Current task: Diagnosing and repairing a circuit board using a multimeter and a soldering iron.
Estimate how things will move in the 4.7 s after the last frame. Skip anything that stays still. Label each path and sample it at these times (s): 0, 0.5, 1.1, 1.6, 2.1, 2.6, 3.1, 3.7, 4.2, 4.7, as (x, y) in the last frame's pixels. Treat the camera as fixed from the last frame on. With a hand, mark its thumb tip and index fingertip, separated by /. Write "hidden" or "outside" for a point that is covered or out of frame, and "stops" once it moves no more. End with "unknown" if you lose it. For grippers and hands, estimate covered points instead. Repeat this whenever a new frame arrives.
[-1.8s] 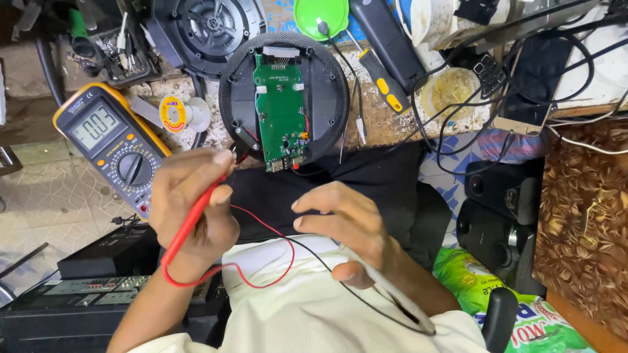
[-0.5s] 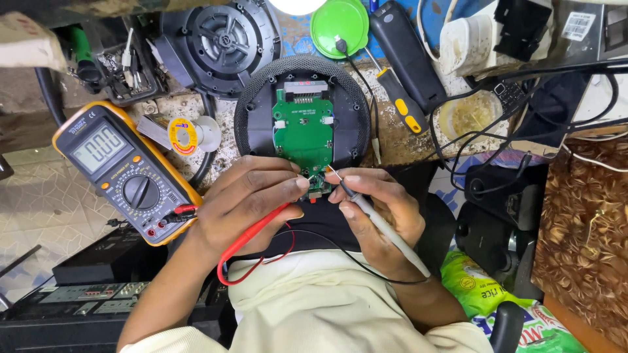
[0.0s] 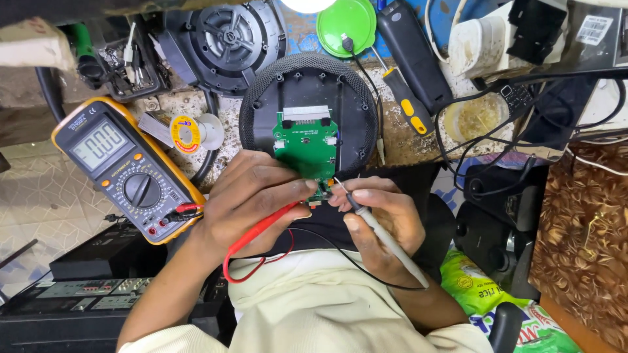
red multimeter probe: (265, 224) (271, 229) (278, 226) (282, 227) (276, 233) (280, 229) stops
grey multimeter probe: (385, 236) (383, 242) (382, 252) (372, 255) (354, 269) (341, 275) (335, 277) (330, 276) (324, 274) (324, 271)
green circuit board: (307, 152) (305, 157) (306, 160) (305, 160) (301, 167) (297, 173) stops
left hand: (305, 210)/(311, 186) (311, 214)/(315, 192) (314, 213)/(317, 193) (309, 214)/(321, 194) (306, 222)/(319, 199) (304, 225)/(314, 204) stops
right hand: (353, 217)/(359, 196) (352, 212)/(362, 197) (349, 224)/(359, 208) (340, 227)/(348, 211) (327, 228)/(337, 217) (320, 229)/(329, 219) (320, 226)/(325, 219) (317, 227)/(322, 220) (315, 223)/(320, 227) (318, 220)/(321, 225)

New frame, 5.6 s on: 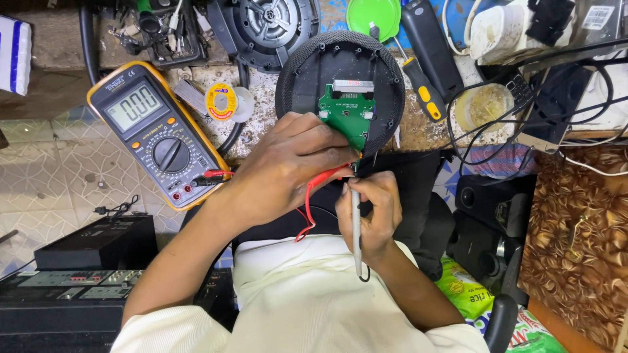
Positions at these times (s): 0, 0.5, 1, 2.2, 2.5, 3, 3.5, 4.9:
grey multimeter probe: (356, 227) (355, 228) (354, 229) (427, 210) (444, 132) (415, 116) (401, 118) (398, 122)
left hand: (347, 171)/(358, 158) (342, 168)/(353, 158) (342, 169)/(351, 160) (342, 176)/(352, 161) (340, 177)/(350, 163) (339, 171)/(347, 167) (341, 173)/(347, 169) (337, 170)/(351, 164)
right hand: (350, 181)/(354, 185) (348, 182)/(352, 186) (348, 182)/(352, 186) (383, 186)/(390, 168) (383, 151)/(375, 142) (358, 146)/(360, 141) (351, 147)/(353, 146) (352, 147)/(354, 145)

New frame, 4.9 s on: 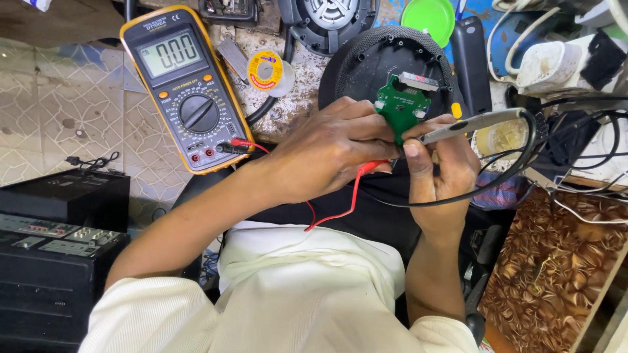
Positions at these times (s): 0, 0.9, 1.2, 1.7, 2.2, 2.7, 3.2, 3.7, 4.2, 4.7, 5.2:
red multimeter probe: (372, 166) (370, 165) (369, 164) (369, 165) (370, 166) (370, 166) (371, 160) (374, 161) (340, 165) (305, 147) (326, 155)
grey multimeter probe: (466, 126) (466, 122) (464, 122) (462, 123) (464, 123) (463, 123) (479, 225) (340, 227) stops
green circuit board: (401, 113) (401, 114) (401, 113) (400, 113) (402, 114) (401, 114) (404, 117) (417, 126) (389, 126) stops
left hand: (387, 161)/(400, 159) (390, 165)/(399, 157) (385, 157)/(400, 158) (388, 160)/(394, 160) (388, 162)/(396, 161) (388, 161)/(399, 160) (395, 172)/(403, 157) (402, 172)/(410, 157) (379, 169)/(385, 157) (324, 152)/(335, 157) (358, 157)/(354, 166)
right hand: (414, 141)/(405, 141) (412, 139)/(405, 141) (413, 140)/(404, 140) (411, 140)/(405, 142) (412, 139)/(405, 141) (413, 139)/(404, 141) (424, 202)/(413, 185) (397, 201)/(399, 184) (374, 181)/(377, 179) (373, 184)/(376, 183) (379, 187)/(378, 182)

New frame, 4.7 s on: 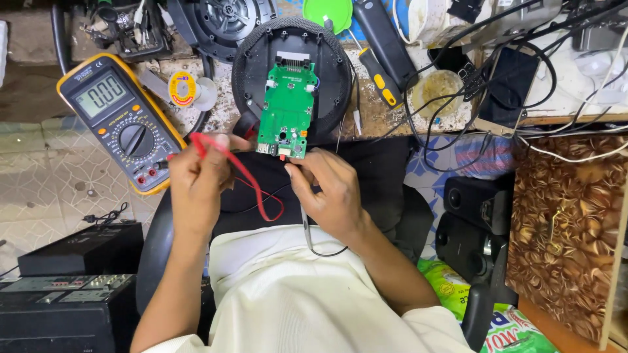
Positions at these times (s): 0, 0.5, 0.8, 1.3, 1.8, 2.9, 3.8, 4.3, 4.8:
red multimeter probe: (208, 144) (234, 148) (227, 143) (226, 142) (235, 143) (241, 136) (239, 141) (251, 154) (306, 170)
green circuit board: (287, 108) (283, 108) (276, 103) (269, 96) (269, 93) (273, 96) (271, 96) (271, 100) (278, 108)
left hand: (225, 144)/(245, 148) (263, 142)/(267, 153) (255, 137)/(261, 151) (253, 134)/(262, 145) (257, 129)/(264, 146) (256, 122)/(255, 154) (254, 126)/(256, 154) (265, 142)/(273, 156) (308, 168)/(311, 160)
right hand: (289, 166)/(291, 163) (292, 166)/(289, 162) (314, 124)/(308, 108) (303, 115)/(299, 110) (297, 117)/(295, 111) (295, 118)/(296, 118) (297, 116)/(294, 115) (261, 113)/(283, 63) (243, 134)/(234, 68)

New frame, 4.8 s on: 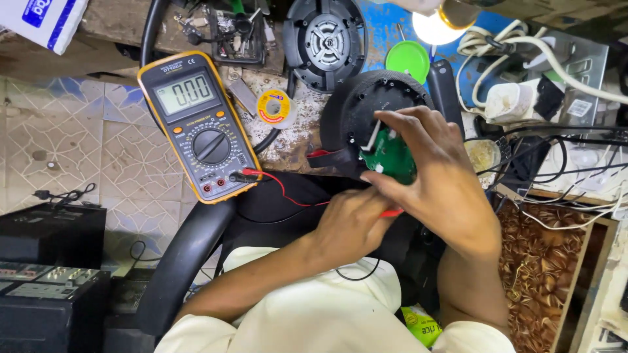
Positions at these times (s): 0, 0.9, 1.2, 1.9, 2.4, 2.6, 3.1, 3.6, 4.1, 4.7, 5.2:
red multimeter probe: (390, 213) (403, 216) hidden hidden hidden hidden hidden hidden hidden (400, 217) (407, 230)
green circuit board: (391, 157) (402, 167) (401, 171) (400, 173) (399, 173) (400, 173) (398, 172) (399, 173) (402, 172) (397, 165) (397, 165)
left hand: (392, 211)/(396, 205) (402, 213)/(393, 201) (397, 208)/(393, 199) (397, 211)/(390, 203) (397, 211)/(391, 202) (397, 212)/(391, 201) (397, 212)/(392, 202) (397, 212)/(392, 203) (397, 214)/(394, 206) (401, 226)/(397, 218) (441, 245)/(443, 235)
right hand: (365, 176)/(376, 118) (373, 187)/(373, 131) (373, 187)/(373, 132) (375, 190)/(375, 138) (375, 191)/(375, 136) (374, 190)/(375, 137) (375, 190)/(374, 138) (375, 191)/(375, 138) (374, 190)/(381, 134) (465, 186)/(469, 157) (457, 203)/(457, 193)

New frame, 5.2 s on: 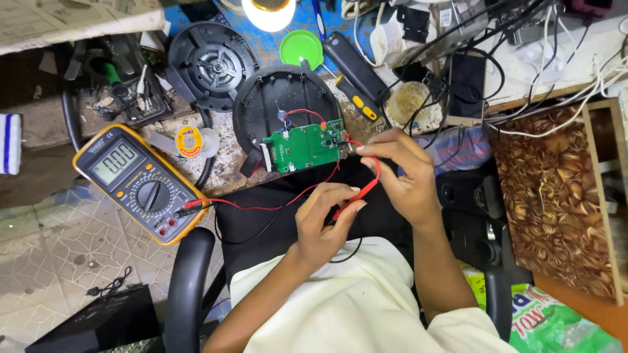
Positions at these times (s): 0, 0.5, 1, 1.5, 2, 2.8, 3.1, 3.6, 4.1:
red multimeter probe: (355, 199) (374, 215) (363, 197) stops
green circuit board: (305, 147) (302, 150) (306, 145) (314, 140) (321, 139) (320, 138) (316, 139) (316, 140) (308, 134)
left hand: (365, 201)/(359, 191) (289, 186)/(267, 161) (284, 179)/(249, 137) (290, 174)/(255, 136) (287, 178)/(252, 136) (282, 179)/(248, 137) (281, 176)/(243, 134) (283, 176)/(245, 135) (275, 164)/(241, 122)
right hand: (359, 158)/(356, 149) (368, 213)/(358, 210) (355, 148)/(351, 130) (342, 136)/(336, 111) (341, 131)/(340, 109) (358, 126)/(361, 116) (355, 129)/(357, 118) (356, 130)/(355, 119) (347, 129)/(348, 118)

